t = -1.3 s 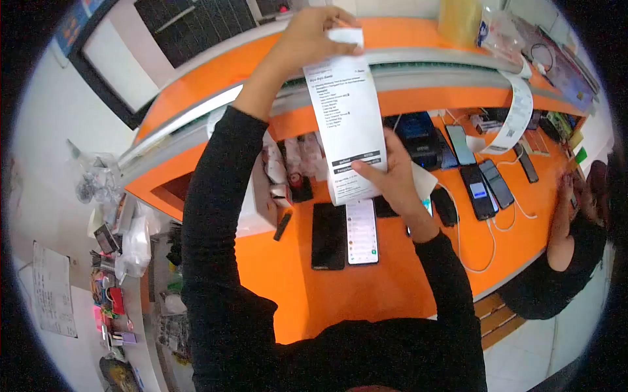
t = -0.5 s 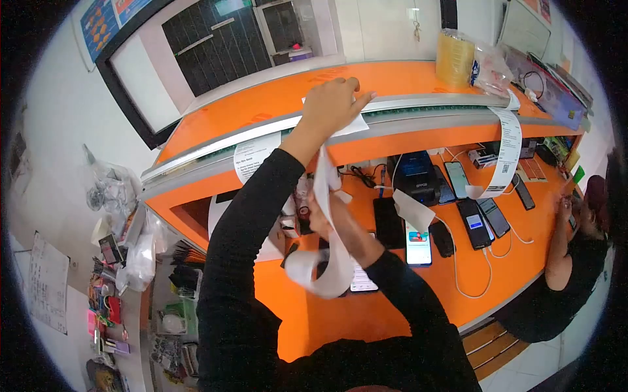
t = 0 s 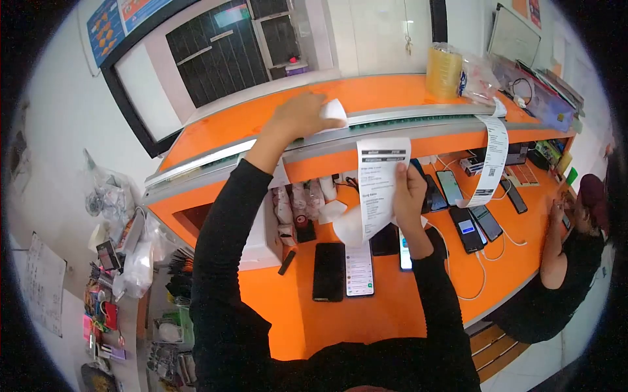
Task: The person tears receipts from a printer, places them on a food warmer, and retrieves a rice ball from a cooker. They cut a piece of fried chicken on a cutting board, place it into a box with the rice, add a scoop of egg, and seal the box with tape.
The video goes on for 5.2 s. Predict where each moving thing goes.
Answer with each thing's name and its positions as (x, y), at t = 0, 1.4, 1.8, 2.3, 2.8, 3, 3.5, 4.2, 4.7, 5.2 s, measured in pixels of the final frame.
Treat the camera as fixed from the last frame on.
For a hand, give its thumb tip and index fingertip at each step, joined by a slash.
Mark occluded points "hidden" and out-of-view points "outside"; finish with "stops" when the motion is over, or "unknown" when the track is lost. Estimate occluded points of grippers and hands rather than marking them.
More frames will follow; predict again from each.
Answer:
long order receipt: (334, 113) (349, 105) (358, 152) (312, 153) (251, 230) (256, 248) (257, 242) (270, 252) (250, 319) (282, 307)
short order receipt: (381, 184) (349, 130) (337, 126) (300, 146) (224, 261) (231, 273) (225, 264) (249, 281) (241, 346) (267, 319)
short order receipt: (348, 227) (317, 194) (404, 165) (340, 125) (344, 144) (336, 144) (357, 149) (312, 158) stops
left hand: (342, 111)/(323, 91) (342, 107)/(336, 99) (343, 161)/(348, 128) (308, 130)/(319, 148) (216, 259)/(221, 238) (225, 273)/(232, 256) (213, 260)/(226, 248) (231, 276)/(246, 263) (230, 339)/(235, 327) (263, 314)/(268, 304)
right hand: (400, 161)/(387, 163) (315, 202)/(308, 206) (421, 170)/(409, 160) (357, 123)/(345, 126) (353, 158)/(341, 127) (343, 172)/(328, 143) (347, 178)/(339, 135) (309, 172)/(319, 134) (358, 246)/(363, 222) (368, 270)/(371, 256)

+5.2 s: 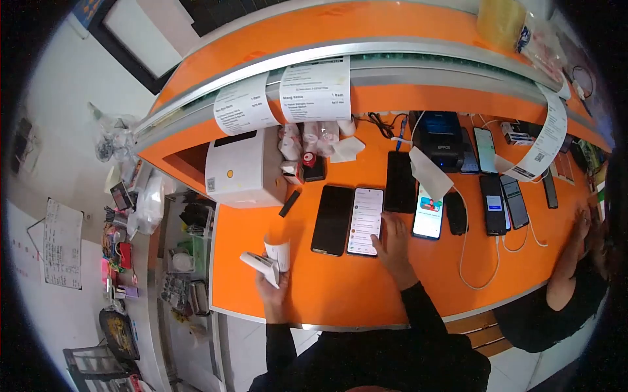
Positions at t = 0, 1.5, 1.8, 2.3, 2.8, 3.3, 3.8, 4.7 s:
long order receipt: (278, 255) (289, 249) (298, 268) (208, 354) outside outside outside hidden
short order receipt: (260, 267) (265, 256) (274, 281) (213, 338) (178, 378) outside outside outside
left hand: (257, 261)/(263, 250) (261, 254)/(272, 245) (272, 274)/(279, 274) (204, 353)/(207, 345) outside outside outside unknown
right hand: (374, 230)/(382, 214) (381, 228)/(389, 210) (327, 278)/(324, 273) (213, 346)/(209, 333) (174, 378)/(172, 374) (143, 388)/(142, 385) outside outside

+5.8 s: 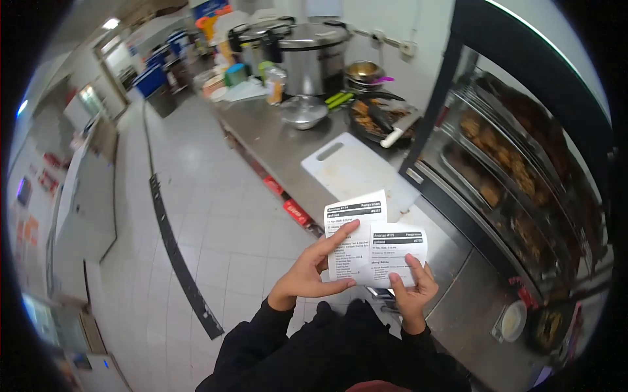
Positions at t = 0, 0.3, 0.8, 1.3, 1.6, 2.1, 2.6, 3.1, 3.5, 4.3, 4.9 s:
long order receipt: (353, 238) (415, 216) (468, 208) (484, 203) (486, 177) (502, 144) (529, 65) (534, 61) (527, 54) (528, 43) (528, 43)
short order receipt: (397, 255) (449, 240) (492, 241) (509, 232) (513, 209) (529, 182) (553, 96) (561, 84) (560, 80) stops
left hand: (351, 283)/(356, 223) (410, 258)/(424, 194) (464, 244)/(480, 186) (474, 234)/(497, 179) (475, 214)/(494, 149) (490, 173)/(509, 111) (531, 56)/(539, 48) (538, 51)/(538, 34) (535, 44)/(534, 31) (520, 44)/(518, 17) (253, 144)/(262, 109)
right hand: (390, 272)/(405, 252) (435, 252)/(454, 238) (478, 246)/(503, 240) (499, 235)/(526, 213) (501, 212)/(529, 188) (517, 183)/(546, 159) (558, 95)/(568, 75) (569, 81)/(577, 70) (560, 84)/(572, 68) unknown

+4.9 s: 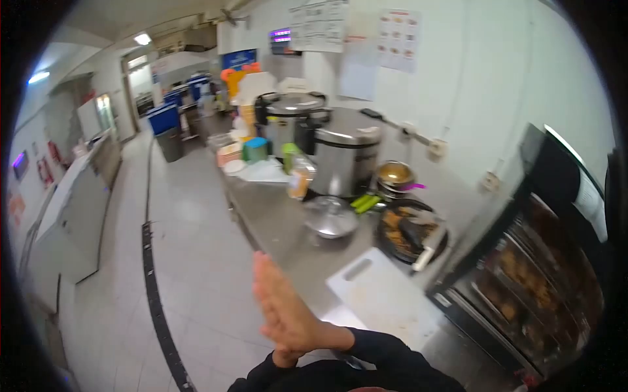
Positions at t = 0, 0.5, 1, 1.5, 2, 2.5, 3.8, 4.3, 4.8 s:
paper takeaway box: hidden (238, 130) (238, 130) (238, 130) (239, 136) (222, 112) (230, 170) (269, 190) (307, 245)
left hand: (331, 336)/(333, 276) (179, 234)/(183, 207) (175, 159)/(179, 152) (165, 124)/(168, 122) (243, 140)/(244, 141) (217, 118)/(219, 118) (257, 161)/(256, 168) (289, 180)/(291, 186) (306, 113)/(313, 107)
right hand: (261, 323)/(257, 269) (145, 228)/(139, 200) (173, 136)/(178, 127) (169, 132)/(170, 126) (231, 119)/(233, 119) (215, 119)/(221, 110) (217, 178)/(211, 171) (246, 198)/(256, 196) (304, 264)/(327, 253)

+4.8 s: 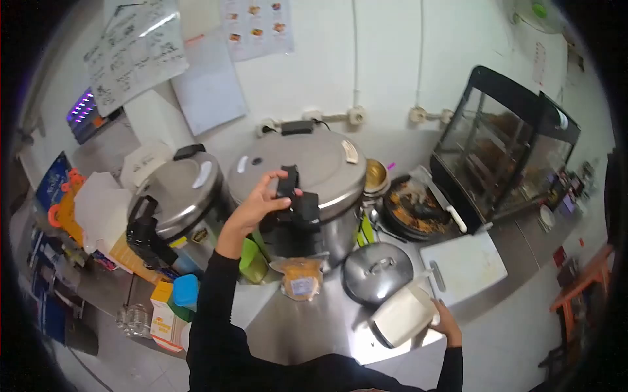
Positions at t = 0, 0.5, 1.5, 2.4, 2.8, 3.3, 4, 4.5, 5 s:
paper takeaway box: (404, 314) (391, 296) (391, 296) (494, 285) (517, 238) (512, 231) stops
large rice cooker lid: (297, 169) (289, 109) (310, 160) (316, 168) stops
wrapped white rice ball: hidden hidden (409, 221) (504, 369) (521, 309) (508, 237) stops
left hand: (287, 198)/(280, 179) (271, 64)/(276, 58) (271, 140)/(276, 119) (492, 319)/(505, 306) (510, 254)/(516, 249) (504, 251)/(506, 243) (446, 182)/(445, 175) (504, 247)/(508, 238) (541, 238)/(544, 233)
right hand: (425, 323)/(432, 297) (392, 234)/(382, 209) (416, 232)/(422, 203) (518, 369)/(509, 360) (531, 304)/(525, 302) (510, 227)/(508, 232) (514, 227)/(513, 228) (501, 210)/(489, 208) (542, 204)/(528, 196)

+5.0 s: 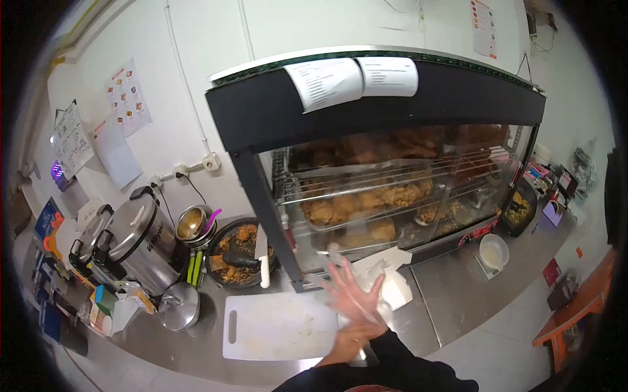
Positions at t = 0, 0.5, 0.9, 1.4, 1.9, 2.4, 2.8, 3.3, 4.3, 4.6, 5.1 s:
sliding glass warmer door: (353, 196) (360, 200) (424, 184) (462, 176) stops
fried chicken piece: hidden hidden hidden hidden hidden hidden (308, 205) (308, 183) (292, 329) stops
white-handled kitchen knife: (262, 255) (262, 255) (262, 255) (262, 255) (262, 255) (262, 255) (262, 255) (262, 255) (237, 300) (259, 346) (262, 343)
left hand: (369, 333)/(378, 325) (322, 233)/(295, 228) (389, 237)/(380, 227) (349, 307)/(352, 303) (297, 338)/(295, 331) (290, 333)/(293, 330) (291, 332)/(295, 329) (276, 325)/(280, 323) (245, 318)/(247, 318) (253, 349)/(248, 351) (256, 346)/(255, 346)
right hand: (382, 272)/(346, 255) (464, 261)/(451, 254) (440, 252)/(432, 243) (363, 159)/(364, 157) (375, 113)/(379, 104) (347, 166)/(332, 150) (327, 234)/(316, 232) (320, 225)/(311, 222) (293, 339)/(294, 320) (289, 311)/(288, 300) (277, 313)/(272, 299)

